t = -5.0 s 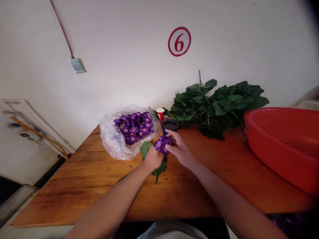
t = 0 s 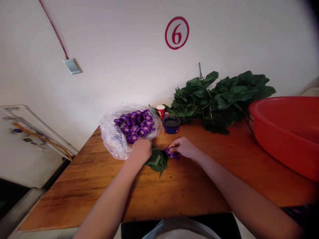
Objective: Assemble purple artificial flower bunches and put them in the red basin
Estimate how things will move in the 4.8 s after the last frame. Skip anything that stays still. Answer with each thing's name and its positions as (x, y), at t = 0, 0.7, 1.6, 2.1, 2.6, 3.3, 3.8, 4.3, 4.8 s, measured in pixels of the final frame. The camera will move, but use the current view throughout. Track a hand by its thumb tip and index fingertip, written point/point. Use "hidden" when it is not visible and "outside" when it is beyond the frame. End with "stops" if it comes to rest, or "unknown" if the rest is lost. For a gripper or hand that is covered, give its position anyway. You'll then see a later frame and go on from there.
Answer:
green leafy stem: (157, 159) (162, 154) (162, 155) (162, 155) (163, 155) (162, 159) stops
purple flower sprig: (173, 153) (180, 122) (171, 120) (171, 119) (172, 121) (176, 139) stops
left hand: (150, 149)/(150, 151) (159, 142)/(160, 144) (159, 144)/(161, 145) (159, 144)/(161, 146) (159, 145)/(161, 144) (161, 151)/(166, 152) stops
right hand: (168, 151)/(168, 150) (180, 119)/(179, 119) (173, 117)/(170, 119) (174, 116)/(171, 117) (174, 117)/(172, 118) (176, 139)/(177, 136) stops

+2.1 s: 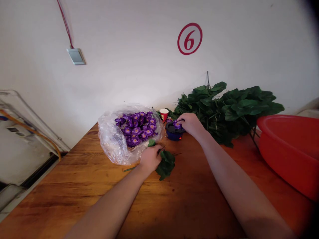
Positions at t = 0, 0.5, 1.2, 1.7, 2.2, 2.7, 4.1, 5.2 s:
purple flower sprig: (177, 125) (178, 127) (181, 146) (180, 148) (180, 148) (180, 148) (177, 153) (174, 154)
left hand: (162, 150)/(163, 152) (162, 152)/(164, 150) (164, 158)/(169, 160) (166, 158)/(169, 161) (166, 158)/(168, 161) (166, 157)/(168, 160) (164, 158)/(164, 160) (162, 159)/(165, 160)
right hand: (180, 121)/(176, 122) (180, 123)/(178, 124) (181, 147)/(182, 144) (180, 146)/(180, 145) (180, 147)/(181, 145) (181, 147)/(182, 145) (179, 156)/(173, 156) (177, 157)/(171, 157)

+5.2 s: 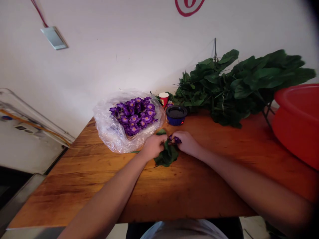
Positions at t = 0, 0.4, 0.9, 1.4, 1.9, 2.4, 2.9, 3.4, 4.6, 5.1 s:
green leafy stem: (166, 153) (165, 153) (165, 149) (169, 151) (172, 151) (170, 157) (169, 151) (165, 158) hidden hidden
purple flower sprig: (174, 140) (175, 131) (169, 123) (172, 128) (173, 128) (172, 131) (173, 128) hidden hidden hidden
left hand: (162, 146)/(165, 147) (165, 144)/(166, 143) (162, 137)/(162, 135) (168, 144)/(172, 140) (172, 145)/(171, 145) (171, 151)/(168, 151) (166, 148)/(171, 145) (168, 148)/(172, 137) unknown
right hand: (178, 143)/(172, 143) (177, 133)/(177, 125) (175, 144)/(171, 141) (177, 142)/(175, 144) (176, 144)/(174, 145) (177, 146)/(173, 150) (174, 144)/(176, 148) (141, 133)/(136, 131) (107, 118)/(107, 110) (107, 121)/(107, 119)

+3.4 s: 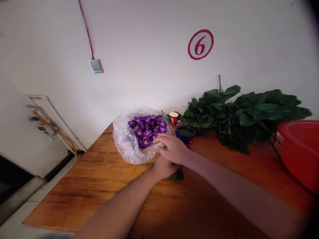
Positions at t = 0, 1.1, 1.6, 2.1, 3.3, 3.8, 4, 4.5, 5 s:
green leafy stem: (176, 173) hidden hidden (173, 168) (176, 170) (175, 171) (177, 171) (176, 170) (176, 166)
purple flower sprig: hidden hidden hidden (178, 142) (178, 156) (175, 159) (174, 159) (178, 154) (191, 125)
right hand: (158, 145)/(153, 143) (130, 128)/(130, 121) (128, 131)/(128, 129) (183, 150)/(185, 157) (185, 152)/(180, 142) (178, 168)/(174, 151) (180, 161)/(174, 159) (183, 154)/(181, 156) (193, 124)/(194, 125)

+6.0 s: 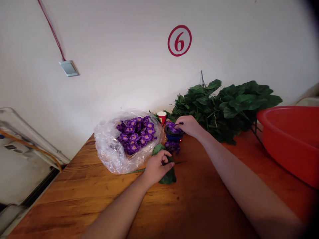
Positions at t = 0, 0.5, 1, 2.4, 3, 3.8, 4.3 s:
purple flower sprig: (173, 128) (176, 122) (174, 127) (186, 150) (185, 151) (182, 158) (181, 158)
left hand: (173, 164)/(171, 158) (172, 164)/(172, 163) (172, 164)/(172, 164) (168, 163)/(168, 164) stops
right hand: (175, 127)/(175, 127) (178, 122)/(179, 122) (175, 126)/(176, 126) (187, 150)/(187, 151) (186, 150)/(185, 151) (178, 164)/(178, 161) (178, 162)/(181, 164)

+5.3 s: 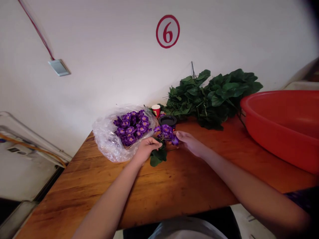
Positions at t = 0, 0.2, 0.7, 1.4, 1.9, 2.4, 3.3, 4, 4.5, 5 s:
green leafy stem: (159, 153) (156, 151) (159, 154) (161, 146) (161, 155) (159, 156) (155, 161) (155, 158) (155, 160) (156, 161)
purple flower sprig: (160, 130) (157, 129) (158, 132) (164, 129) (164, 130) (164, 131) hidden (170, 148) hidden hidden
purple flower sprig: (170, 135) (166, 133) (167, 133) (173, 132) (171, 134) (171, 135) hidden (175, 151) (174, 153) hidden
purple flower sprig: hidden hidden hidden hidden hidden hidden (129, 131) (145, 137) (159, 150) (158, 149)
left hand: (162, 144)/(159, 147) (159, 142)/(157, 142) (161, 144)/(158, 143) (160, 148)/(162, 147) (163, 146)/(168, 148) (162, 147)/(163, 150) (164, 151)/(162, 147) (162, 146)/(161, 147) (166, 157)/(165, 144) (161, 152)/(161, 154)
right hand: (174, 135)/(169, 137) (169, 145)/(167, 143) (167, 145)/(167, 146) (166, 140)/(168, 144) (165, 144)/(166, 147) (169, 140)/(169, 143) (131, 134)/(124, 126) (158, 124)/(153, 126) (163, 141)/(161, 138) (160, 149)/(158, 143)

